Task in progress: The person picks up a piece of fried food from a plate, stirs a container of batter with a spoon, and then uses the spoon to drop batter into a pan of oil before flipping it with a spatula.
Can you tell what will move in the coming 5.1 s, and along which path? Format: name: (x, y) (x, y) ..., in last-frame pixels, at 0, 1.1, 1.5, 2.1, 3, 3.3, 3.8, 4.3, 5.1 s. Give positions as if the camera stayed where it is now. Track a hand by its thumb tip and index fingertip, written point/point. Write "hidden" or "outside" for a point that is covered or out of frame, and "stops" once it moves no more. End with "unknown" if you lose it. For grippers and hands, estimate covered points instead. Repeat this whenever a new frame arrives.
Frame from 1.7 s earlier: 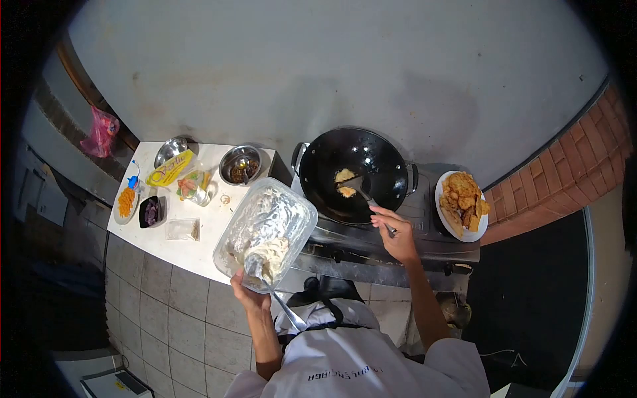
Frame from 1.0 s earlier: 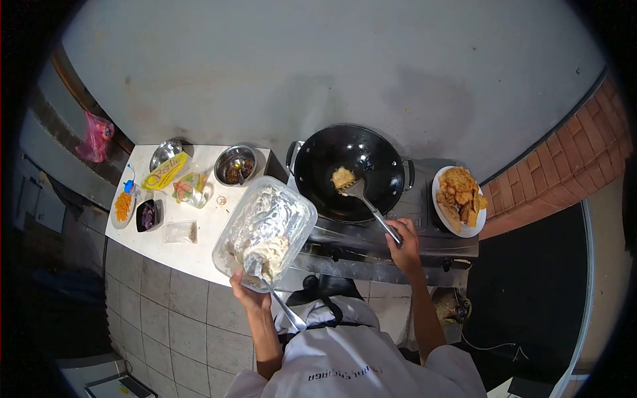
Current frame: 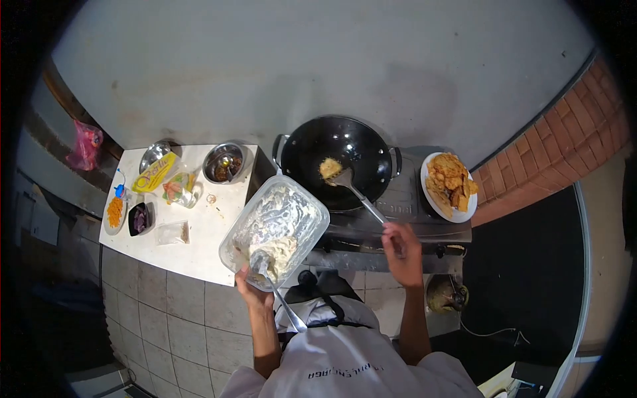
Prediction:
clear plastic batter container: (275, 231) (232, 263) (224, 244) (223, 232) (209, 226) stops
metal batter spoon: (276, 291) (247, 307) (223, 277) (232, 242) (218, 226) stops
slotted metal spatula: (364, 201) (361, 196) (361, 196) (361, 196) (364, 198) (362, 196) (389, 162) (385, 165) (364, 172)
golden fritter: (330, 168) (330, 168) (330, 168) (330, 168) (330, 168) (334, 167) (345, 169) (345, 169) (334, 161)
left hand: (242, 266)/(250, 250) (212, 295)/(219, 279) (196, 260)/(206, 254) (195, 243)/(204, 245) (271, 147)/(268, 141) (278, 140)/(274, 141) stops
right hand: (385, 239)/(388, 227) (298, 289)/(299, 294) (249, 261)/(252, 263) (327, 245)/(326, 243) (384, 228)/(394, 214) (384, 223)/(388, 213) (409, 180)/(411, 187) (401, 152)/(401, 157) (377, 159)/(380, 168)

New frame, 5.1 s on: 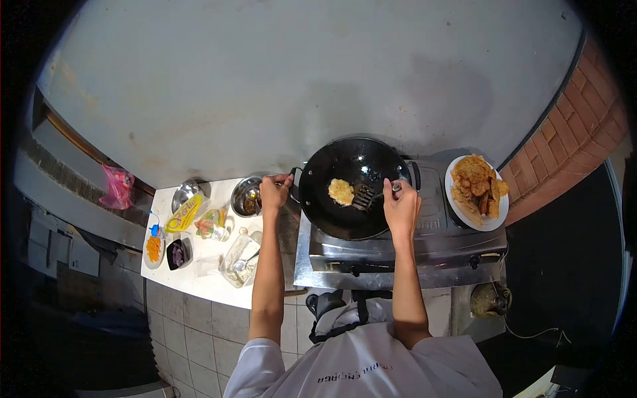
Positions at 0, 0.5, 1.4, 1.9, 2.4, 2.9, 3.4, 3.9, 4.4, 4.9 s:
slotted metal spatula: (379, 195) (378, 192) (394, 190) (386, 192) (379, 196) stops
golden fritter: (341, 192) (340, 191) (353, 196) (352, 195) (351, 194) (352, 193) (352, 193) (352, 194) (350, 191) (353, 197)
right hand: (387, 181)/(392, 190) (385, 180)/(387, 191) (406, 179)/(408, 187) (405, 180)/(406, 190) (395, 183)/(397, 193) (395, 180)/(398, 190) stops

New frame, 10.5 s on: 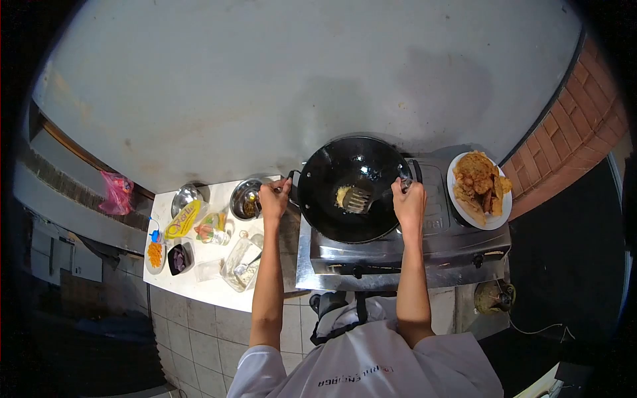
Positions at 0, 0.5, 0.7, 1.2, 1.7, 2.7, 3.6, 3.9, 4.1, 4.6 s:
right hand: (399, 179)/(401, 193) (397, 179)/(400, 193) (401, 181)/(404, 193) (397, 181)/(400, 193) (394, 179)/(398, 192) (387, 177)/(392, 183) (392, 180)/(394, 182) stops

